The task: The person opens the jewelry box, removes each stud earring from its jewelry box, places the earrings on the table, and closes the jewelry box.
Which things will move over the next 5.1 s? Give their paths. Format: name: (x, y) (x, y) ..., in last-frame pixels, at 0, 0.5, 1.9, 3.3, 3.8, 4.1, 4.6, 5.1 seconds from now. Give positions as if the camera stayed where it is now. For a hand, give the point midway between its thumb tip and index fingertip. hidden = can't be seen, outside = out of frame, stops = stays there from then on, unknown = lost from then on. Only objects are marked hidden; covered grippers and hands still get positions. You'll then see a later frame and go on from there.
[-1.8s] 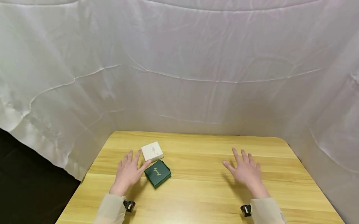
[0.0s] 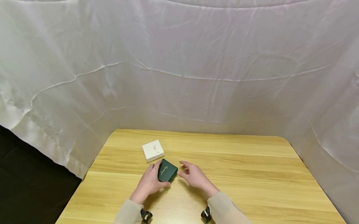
green jewelry box lid with gold lettering: (167, 170) (167, 172) (185, 178) (196, 185) stops
green jewelry box base with black lining: (171, 179) (170, 184) (185, 191) (197, 199) (194, 200) stops
left hand: (167, 172) (167, 171) (179, 175) (191, 182) (191, 187) stops
right hand: (180, 166) (174, 168) (191, 174) (202, 180) (195, 186) stops

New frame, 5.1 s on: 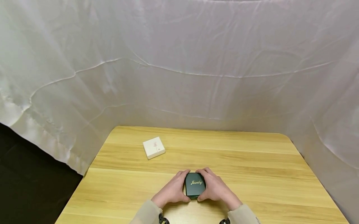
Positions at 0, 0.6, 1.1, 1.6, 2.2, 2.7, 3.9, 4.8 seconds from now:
green jewelry box lid with gold lettering: (196, 183) (196, 183) (196, 182) (195, 181) (195, 181) (196, 180) (205, 178) (227, 163)
green jewelry box base with black lining: (194, 197) (194, 197) (194, 197) (193, 195) (193, 195) (193, 195) (192, 183) (197, 182)
right hand: (197, 185) (197, 185) (198, 185) (197, 182) (197, 183) (198, 182) (207, 180) (231, 166)

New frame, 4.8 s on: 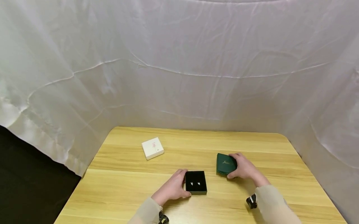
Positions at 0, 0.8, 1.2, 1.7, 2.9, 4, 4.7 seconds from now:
green jewelry box lid with gold lettering: (226, 163) (233, 156) stops
right hand: (229, 166) (236, 158) (236, 158) (236, 155) (200, 182) stops

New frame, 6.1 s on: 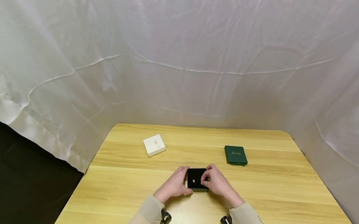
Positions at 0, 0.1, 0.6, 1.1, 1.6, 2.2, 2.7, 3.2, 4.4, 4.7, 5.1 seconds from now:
small silver stud earring: (202, 181) (202, 181) (203, 182) (219, 184) (244, 182) (252, 180) (252, 180) stops
right hand: (203, 183) (203, 183) (204, 183) (220, 183) (245, 181) (254, 179) (254, 178) (255, 171) (197, 180) stops

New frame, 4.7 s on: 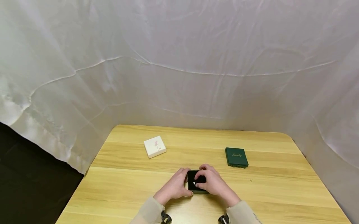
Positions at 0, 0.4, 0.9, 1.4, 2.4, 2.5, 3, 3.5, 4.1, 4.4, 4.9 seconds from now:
small silver stud earring: (194, 183) (194, 183) (194, 183) (195, 184) (199, 184) (201, 183) (222, 181) (249, 178) (256, 182) stops
right hand: (197, 183) (196, 183) (195, 184) (196, 185) (201, 184) (203, 183) (224, 180) (250, 179) (258, 182) stops

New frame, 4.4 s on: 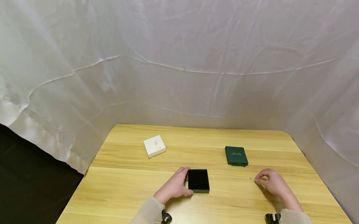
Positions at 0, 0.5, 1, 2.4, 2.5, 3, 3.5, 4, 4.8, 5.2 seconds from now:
green jewelry box lid with gold lettering: (236, 155) (236, 155) (236, 155) (236, 155) (236, 155) (236, 154) (235, 155) (233, 153) (213, 155) (206, 157)
left hand: (193, 179) (193, 179) (193, 179) (193, 179) (193, 180) (193, 180) (193, 179) (193, 179) (197, 162) (199, 159)
right hand: (257, 180) (256, 179) (258, 175) (240, 156) (239, 156) (239, 156) (238, 157) (235, 156) (216, 157) (209, 159)

